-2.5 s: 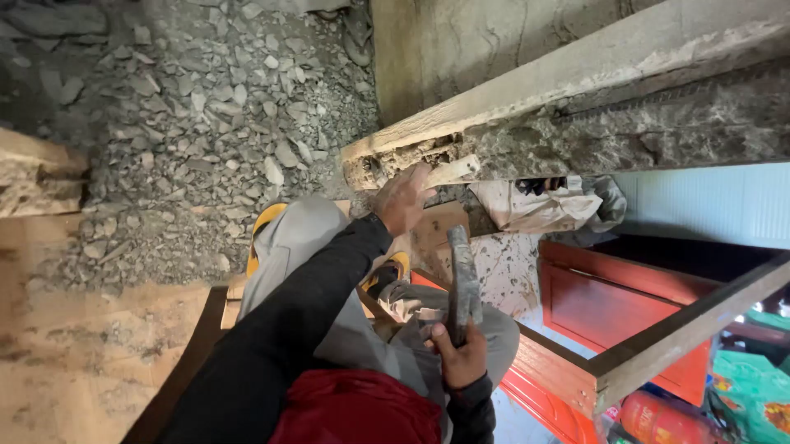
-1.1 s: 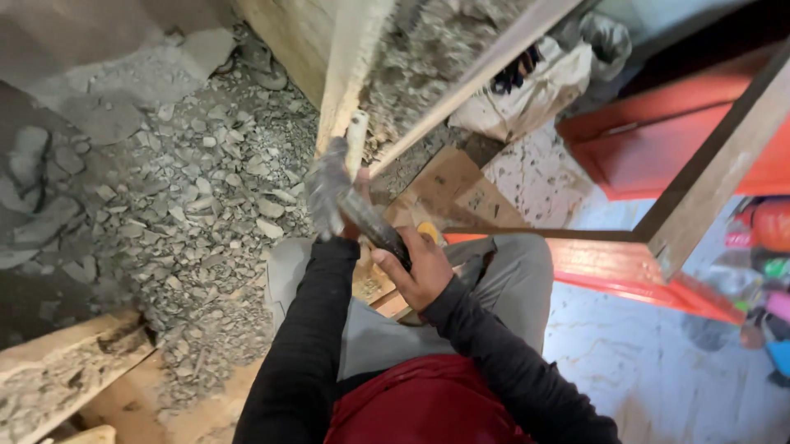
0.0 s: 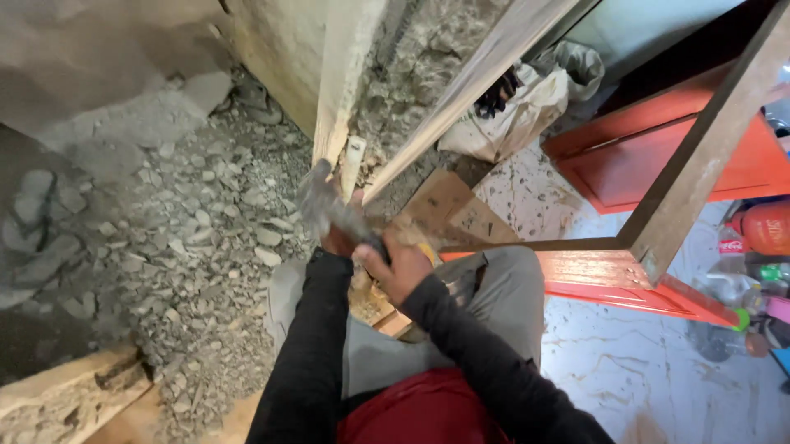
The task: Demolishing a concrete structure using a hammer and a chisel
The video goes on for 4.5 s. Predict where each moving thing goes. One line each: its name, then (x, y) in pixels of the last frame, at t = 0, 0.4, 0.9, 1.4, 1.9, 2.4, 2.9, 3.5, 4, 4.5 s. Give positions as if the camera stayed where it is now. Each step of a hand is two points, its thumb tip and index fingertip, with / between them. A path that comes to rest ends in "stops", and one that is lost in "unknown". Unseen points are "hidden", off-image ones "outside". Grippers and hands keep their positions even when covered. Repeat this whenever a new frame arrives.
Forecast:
metal claw hammer: (346, 224) (357, 219) (362, 237) (384, 200) (384, 226) (420, 251) (335, 246) (338, 197) (335, 203) (351, 188)
chisel with a cream handle: (351, 170) (349, 165) (348, 171) (343, 180) (335, 164) (336, 163) (346, 161) (348, 144) (336, 144) (334, 151)
left hand: (337, 199)/(346, 185) (361, 199)/(352, 186) (346, 195)/(347, 182) (337, 186)/(338, 170) (331, 173)/(329, 166) (336, 179)/(338, 169) (328, 181)/(313, 172) (343, 185)/(340, 177) (334, 185)/(336, 179) (354, 201)/(337, 181)
right hand: (362, 254)/(381, 245) (369, 258)/(387, 240) (376, 262)/(398, 243) (386, 232)/(404, 234) (382, 257)/(401, 265) (405, 282)/(422, 305) (352, 273)/(359, 253) (348, 229)/(372, 216) (348, 237)/(372, 239) (359, 232)/(385, 229)

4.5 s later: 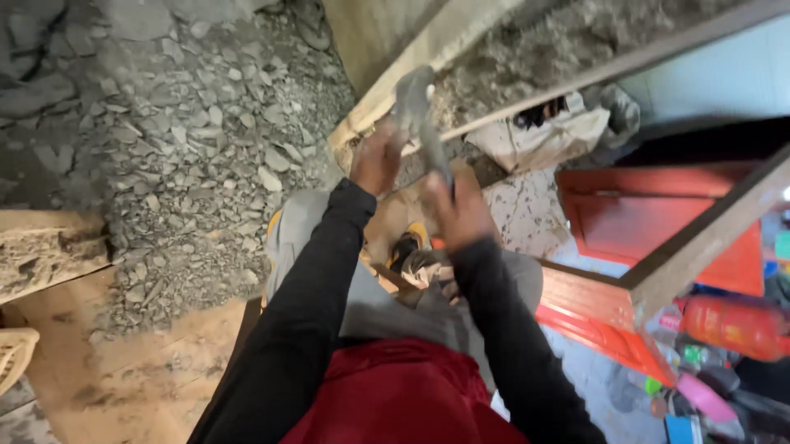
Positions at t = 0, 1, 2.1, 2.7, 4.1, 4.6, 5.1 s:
metal claw hammer: (431, 146) (426, 208) (437, 149) (409, 201) (429, 215) (435, 225) (542, 148)
chisel with a cream handle: (414, 104) (404, 115) (405, 119) (414, 115) (401, 122) (422, 106) (438, 88)
left hand: (396, 161)/(387, 135) (405, 138)/(398, 119) (403, 134)/(391, 119) (410, 144)/(404, 129) (401, 154)/(391, 139) (418, 129)/(417, 112) (428, 113)/(418, 110)
right hand: (426, 190)/(442, 198) (408, 242)/(424, 253) (423, 188)/(443, 179) (401, 241)/(418, 245) (421, 242)/(430, 260) (418, 256)/(431, 262) (514, 199)/(522, 192)

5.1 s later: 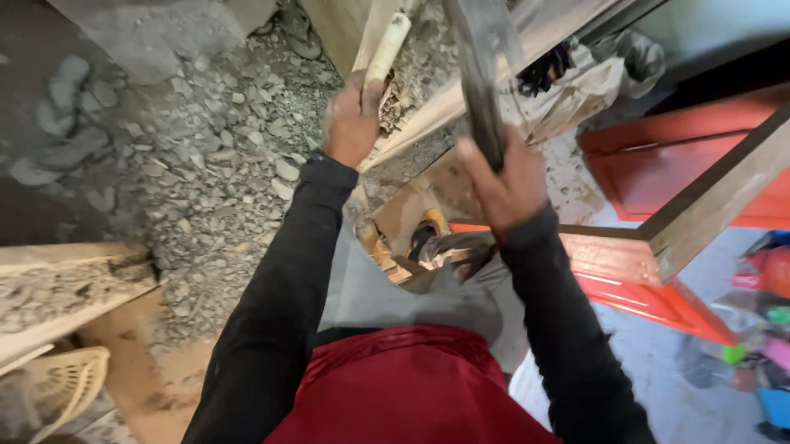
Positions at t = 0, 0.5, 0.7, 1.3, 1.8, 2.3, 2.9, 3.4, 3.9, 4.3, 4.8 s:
metal claw hammer: (481, 92) (459, 82) (479, 68) (436, 122) (429, 243) (460, 219) (510, 71) (517, 65) (499, 75) (514, 89) (498, 54)
chisel with a cream handle: (383, 59) (382, 53) (385, 44) (358, 78) (400, 35) (394, 9) (401, 8) (402, 1) (400, 11) (399, 16) (396, 22)
left hand: (376, 85)/(371, 86) (377, 77)/(368, 69) (378, 78)/(371, 83) (362, 106)/(357, 104) (398, 59)/(386, 66) (396, 31)/(379, 24) (401, 26)/(378, 26) (400, 31)/(377, 20) (398, 36)/(376, 26) (396, 41)/(377, 39) (401, 45)/(378, 50)
right hand: (462, 150)/(475, 143) (452, 108)/(464, 129) (464, 100)/(462, 127) (427, 178)/(443, 185) (421, 261)/(419, 260) (442, 252)/(450, 250) (502, 79)/(502, 103) (504, 79)/(498, 104) (492, 78)/(492, 113) (513, 102)/(504, 133) (489, 83)/(506, 103)

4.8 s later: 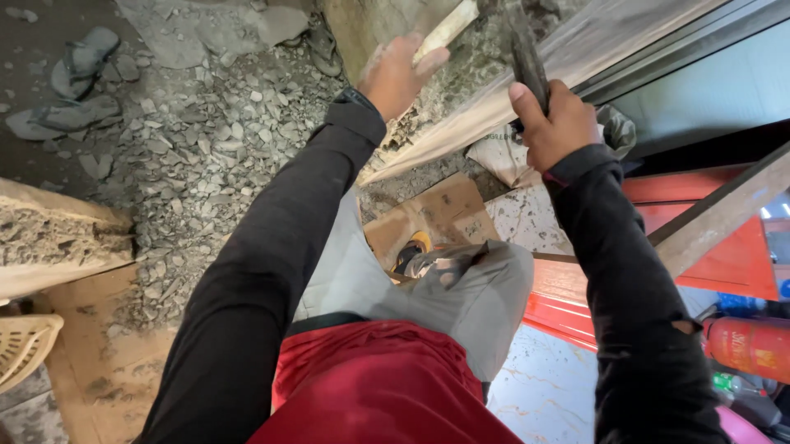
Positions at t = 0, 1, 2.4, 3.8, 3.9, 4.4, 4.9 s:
metal claw hammer: (528, 68) (544, 55) (488, 217) (443, 204) (433, 188) (441, 203) (431, 187)
chisel with a cream handle: (439, 38) (445, 42) (412, 146) (409, 142) stops
left hand: (441, 57)/(419, 60) (441, 60)/(424, 56) (408, 163)/(397, 144) (399, 151)/(393, 139) (401, 149)/(392, 149) (395, 152)/(390, 150) (399, 160)/(389, 148)
right hand: (519, 87)/(527, 111) (535, 60)/(543, 94) (445, 219)/(451, 234) (410, 204)/(426, 204) (408, 204)/(420, 205) (410, 207)/(420, 211) (405, 202)/(413, 211)

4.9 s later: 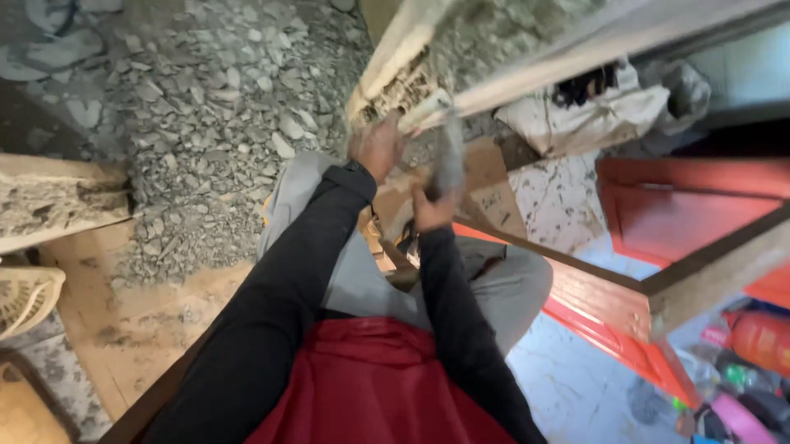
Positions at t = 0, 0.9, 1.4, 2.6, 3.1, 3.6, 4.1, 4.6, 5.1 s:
metal claw hammer: (444, 170) (460, 211) (452, 191) (450, 202) (463, 196) (467, 210) (461, 203) (440, 164) (456, 199)
chisel with a cream handle: (417, 116) (421, 125) (424, 172) (420, 125) (420, 108) (425, 131) (420, 125) (408, 125) (421, 125)
left hand: (406, 141)/(395, 124) (415, 144)/(400, 129) (420, 179)/(402, 160) (417, 149)/(407, 123) (420, 128)/(401, 132) (426, 155)/(405, 133) (412, 142)/(399, 141) (408, 150)/(388, 140) (413, 142)/(403, 129)
right hand: (412, 187)/(421, 195) (418, 198)/(430, 199) (426, 201)/(426, 223) (448, 223)/(418, 231) (455, 206)/(424, 225) (466, 224)/(430, 228) (455, 209)/(424, 226) (440, 183)/(421, 213) (454, 212)/(425, 228)

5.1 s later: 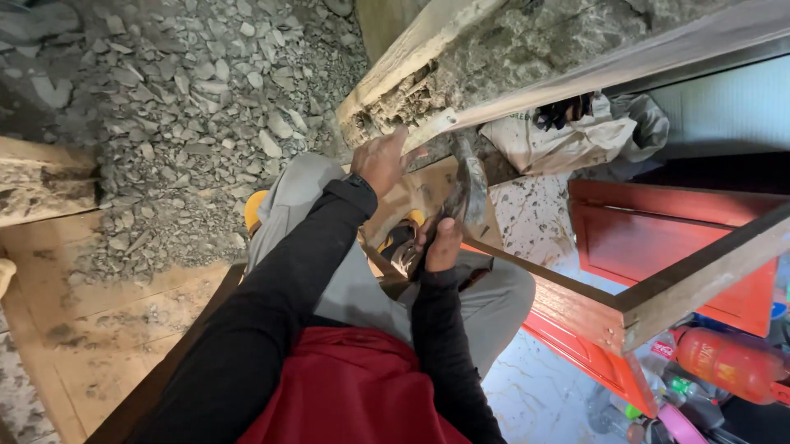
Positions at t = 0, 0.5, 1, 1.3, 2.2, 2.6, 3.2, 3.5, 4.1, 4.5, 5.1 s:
metal claw hammer: (454, 207) (459, 202) (459, 178) (454, 176) (463, 218) (458, 208) (459, 190) (426, 173) (456, 203) (444, 200) (443, 178)
chisel with a cream handle: (423, 132) (424, 126) (425, 130) (424, 132) (422, 134) (423, 130) (424, 125) (406, 141) (422, 140) (416, 145) (415, 132)
left hand: (415, 148)/(405, 135) (411, 148)/(399, 138) (401, 131)/(405, 147) (415, 160)/(403, 149) (415, 139)/(402, 156) (412, 145)/(399, 146) (401, 141)/(397, 119) (407, 149)/(390, 154) (420, 157)/(403, 133) (403, 157)/(398, 144) (410, 135)/(397, 144)
right hand: (453, 219)/(422, 234) (455, 213)/(423, 223) (457, 188)/(433, 212) (453, 189)/(427, 214) (456, 223)/(432, 219) (442, 204)/(421, 218) (462, 197)/(431, 207) (426, 186)/(414, 214) (453, 219)/(422, 230) (444, 209)/(426, 232) (451, 198)/(421, 219)

